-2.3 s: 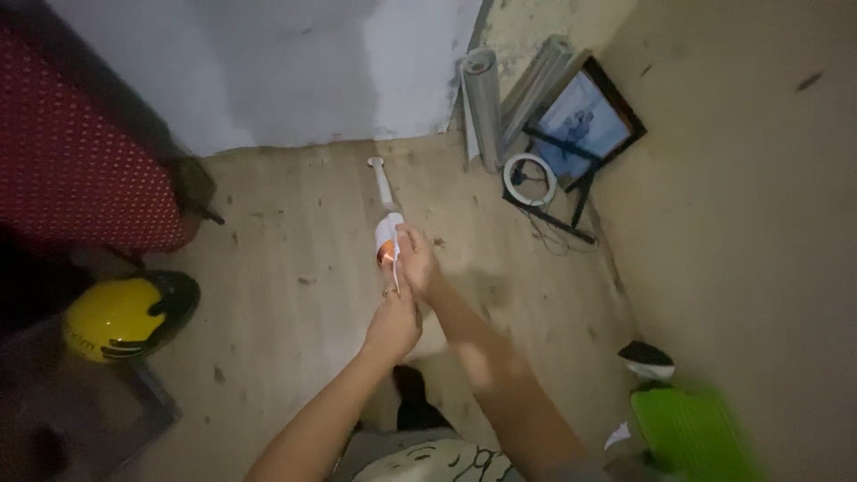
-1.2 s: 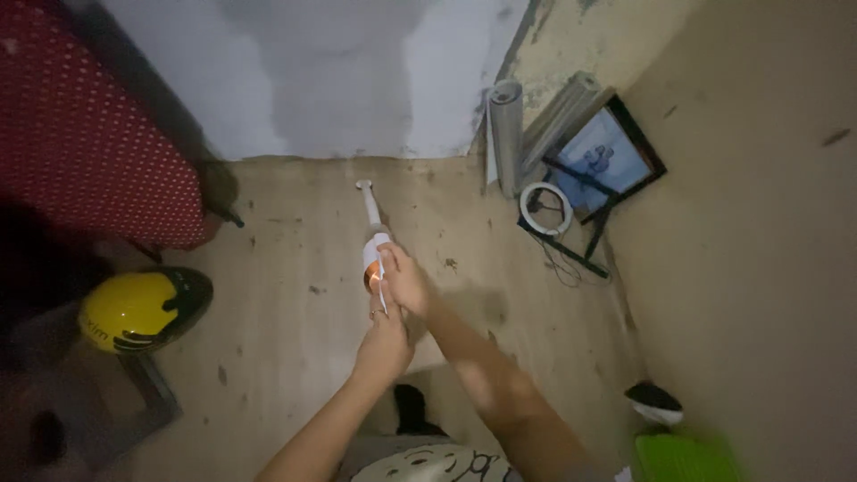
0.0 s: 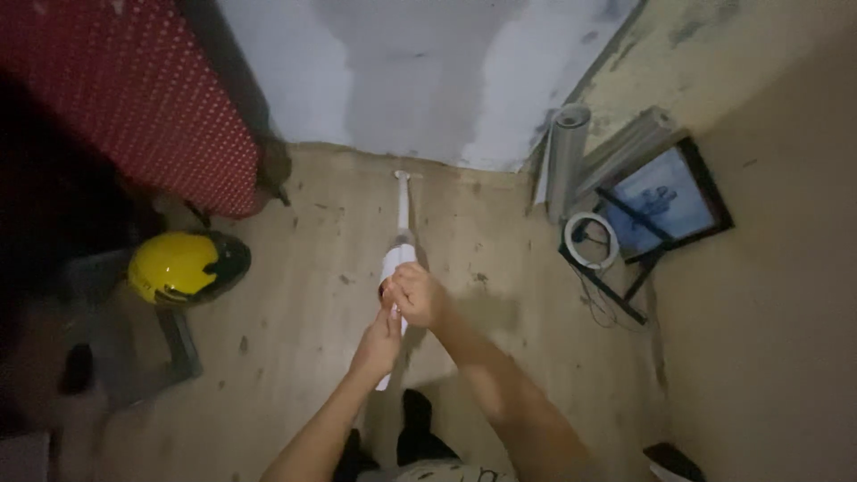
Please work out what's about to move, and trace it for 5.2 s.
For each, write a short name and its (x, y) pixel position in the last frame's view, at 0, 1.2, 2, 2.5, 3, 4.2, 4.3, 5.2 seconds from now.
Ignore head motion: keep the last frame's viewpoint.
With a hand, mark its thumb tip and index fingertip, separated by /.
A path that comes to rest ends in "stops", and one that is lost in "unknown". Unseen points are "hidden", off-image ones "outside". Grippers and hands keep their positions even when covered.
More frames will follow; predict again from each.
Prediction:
white stick vacuum cleaner: (399, 258) (323, 307) (273, 373) (277, 270) (246, 267) (235, 248) (233, 247) (226, 244)
left hand: (397, 306)/(388, 287) (315, 367)/(308, 363) (268, 437)/(259, 408) (273, 327)/(264, 310) (236, 329)/(238, 332) (239, 305)/(225, 289) (240, 298)/(227, 285) (231, 296)/(225, 284)
right hand: (391, 286)/(387, 289) (308, 341)/(314, 342) (268, 402)/(268, 398) (267, 304)/(260, 293) (231, 313)/(236, 309) (241, 280)/(240, 279) (240, 278)/(241, 275) (228, 276)/(227, 273)

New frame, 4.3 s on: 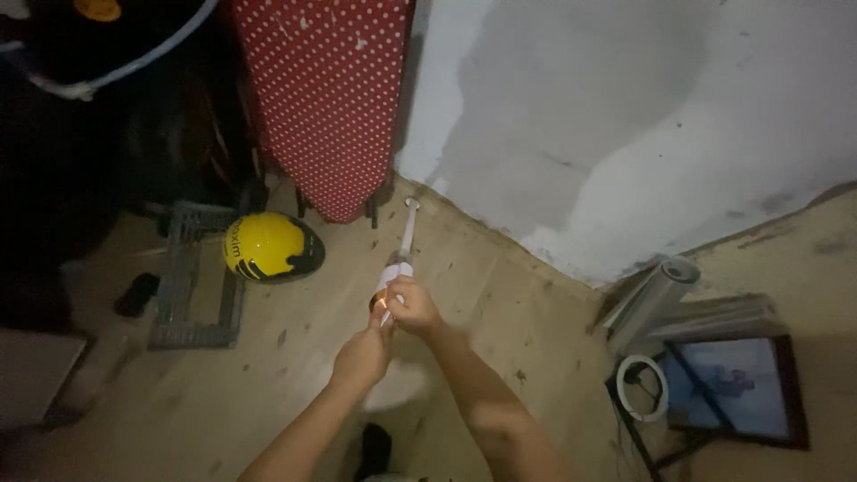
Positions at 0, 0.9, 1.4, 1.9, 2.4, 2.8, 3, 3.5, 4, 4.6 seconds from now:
white stick vacuum cleaner: (396, 272) (389, 265) (336, 333) (280, 388) (305, 365) (280, 380) (288, 376) (292, 371) (277, 377) (287, 359)
left hand: (392, 321)/(378, 302) (379, 313)/(370, 297) (323, 386)/(317, 364) (259, 454)/(261, 421) (297, 433)/(286, 397) outside/(267, 434) (283, 456)/(270, 427) (279, 460)/(279, 429) (279, 476)/(277, 441) (290, 432)/(277, 405)
right hand: (388, 299)/(387, 296) (381, 294)/(378, 290) (327, 354)/(329, 352) (274, 412)/(278, 414) (291, 397)/(295, 399) (282, 407)/(283, 409) (282, 411)/(287, 412) (279, 406)/(278, 404) (270, 415)/(274, 414) (282, 394)/(284, 394)

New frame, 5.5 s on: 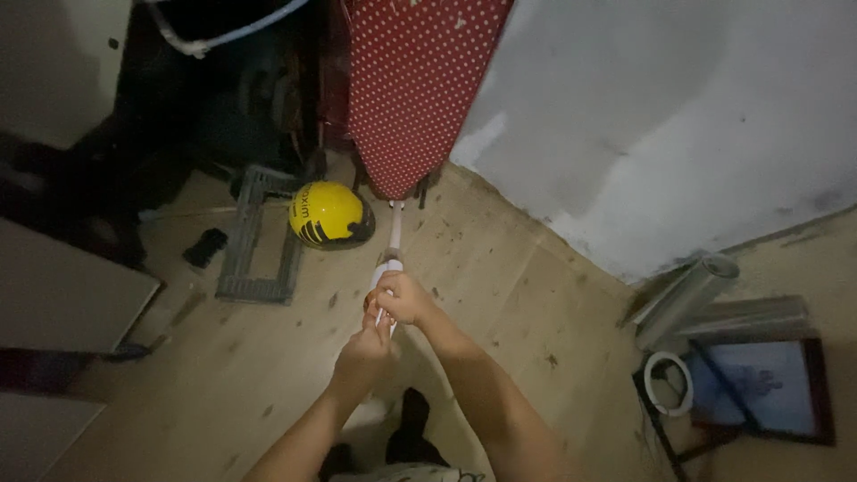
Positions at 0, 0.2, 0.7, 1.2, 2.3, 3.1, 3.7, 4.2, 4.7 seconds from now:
white stick vacuum cleaner: (388, 269) (385, 267) (381, 273) (380, 266) (411, 350) (477, 378) (521, 348) (570, 400) (596, 381)
left hand: (383, 332)/(381, 310) (385, 316)/(369, 296) (385, 324)/(366, 315) (383, 322)/(363, 300) (365, 403)/(358, 401) (430, 423)/(415, 421) (493, 378)/(476, 376) (529, 429)/(517, 420) (571, 409)/(550, 401)
right hand: (379, 298)/(379, 300) (377, 296)/(379, 295) (375, 301)/(376, 305) (370, 297)/(372, 298) (365, 370)/(372, 368) (432, 401)/(435, 399) (478, 353)/(481, 349) (532, 402)/(527, 404) (561, 380)/(558, 381)

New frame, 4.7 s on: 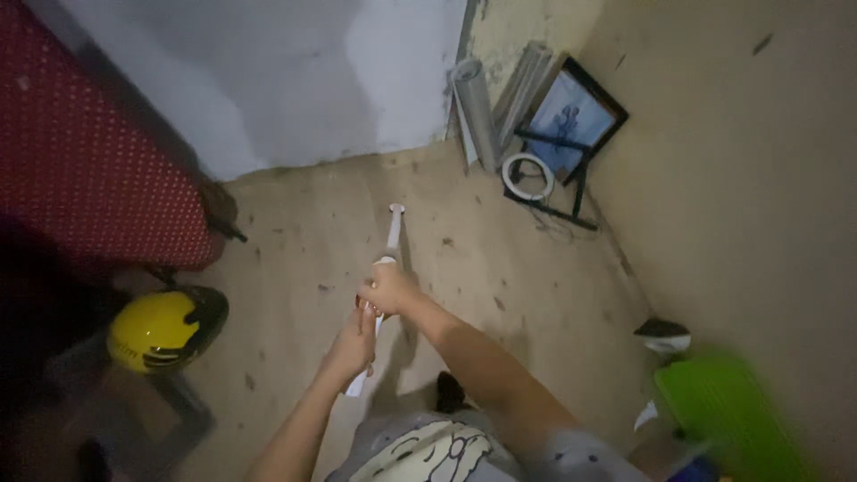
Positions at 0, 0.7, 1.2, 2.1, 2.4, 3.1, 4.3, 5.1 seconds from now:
white stick vacuum cleaner: (386, 264) (422, 203) (428, 182) (444, 194) (445, 200) (466, 212) (482, 222) (487, 188)
left hand: (372, 306)/(370, 311) (433, 233)/(417, 212) (449, 247)/(420, 206) (444, 282)/(431, 240) (448, 286)/(436, 241) (469, 303)/(453, 252) (480, 310)/(468, 245) (476, 262)/(476, 204)
right hand: (362, 288)/(367, 289) (430, 206)/(425, 202) (429, 180)/(427, 178) (443, 196)/(437, 198) (443, 207)/(437, 205) (472, 213)/(464, 212) (486, 218)/(477, 217) (493, 186)/(488, 184)

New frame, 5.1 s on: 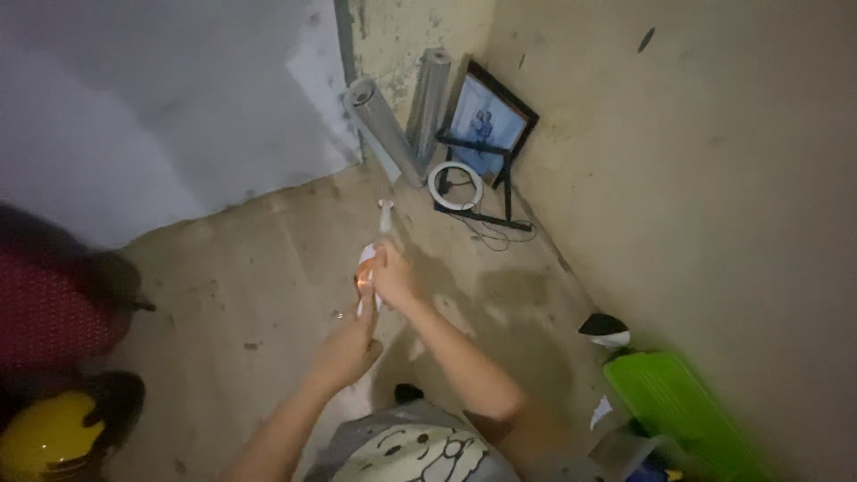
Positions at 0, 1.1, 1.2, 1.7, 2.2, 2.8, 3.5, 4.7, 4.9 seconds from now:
white stick vacuum cleaner: (371, 257) (396, 222) (397, 218) (403, 228) (414, 217) (421, 234) (422, 254) (346, 213) (329, 215)
left hand: (373, 345)/(359, 280) (374, 318)/(368, 257) (379, 308)/(372, 250) (369, 323)/(372, 262) (386, 301)/(385, 243) (395, 320)/(398, 265) (391, 338)/(393, 280) (324, 297)/(325, 246) (287, 306)/(296, 251)
right hand: (378, 253)/(376, 247) (370, 247)/(379, 249) (372, 243)/(382, 243) (375, 249)/(377, 252) (385, 235)/(394, 238) (395, 253)/(400, 254) (395, 272)/(398, 274) (331, 236)/(339, 234) (303, 253)/(306, 240)

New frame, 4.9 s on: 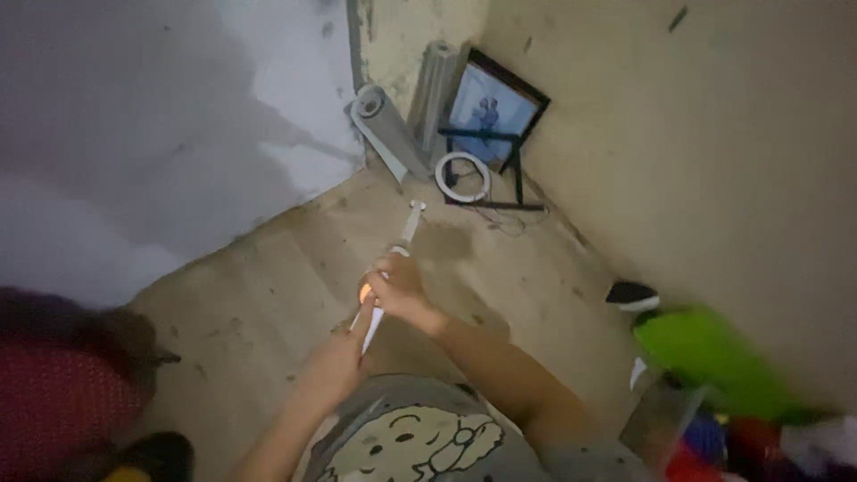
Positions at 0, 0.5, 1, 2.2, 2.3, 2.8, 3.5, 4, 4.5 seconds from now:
white stick vacuum cleaner: (392, 256) (378, 258) (348, 275) (358, 266) (351, 265) (341, 244) (346, 254) (371, 233) (369, 255)
silver foil roll: (392, 134) (379, 155) (371, 154) (353, 208) stops
left hand: (367, 356)/(367, 298) (353, 348)/(356, 291) (297, 389)/(310, 315) (330, 358)/(325, 305) (312, 363)/(313, 308) (301, 336)/(307, 282) (299, 343)/(304, 291) (345, 317)/(336, 259) (317, 344)/(324, 284)
right hand: (368, 296)/(370, 283) (358, 275)/(364, 276) (315, 301)/(318, 305) (337, 286)/(335, 292) (324, 290)/(325, 293) (311, 268)/(311, 272) (313, 280)/(318, 279) (342, 256)/(345, 255) (334, 284)/(341, 281)

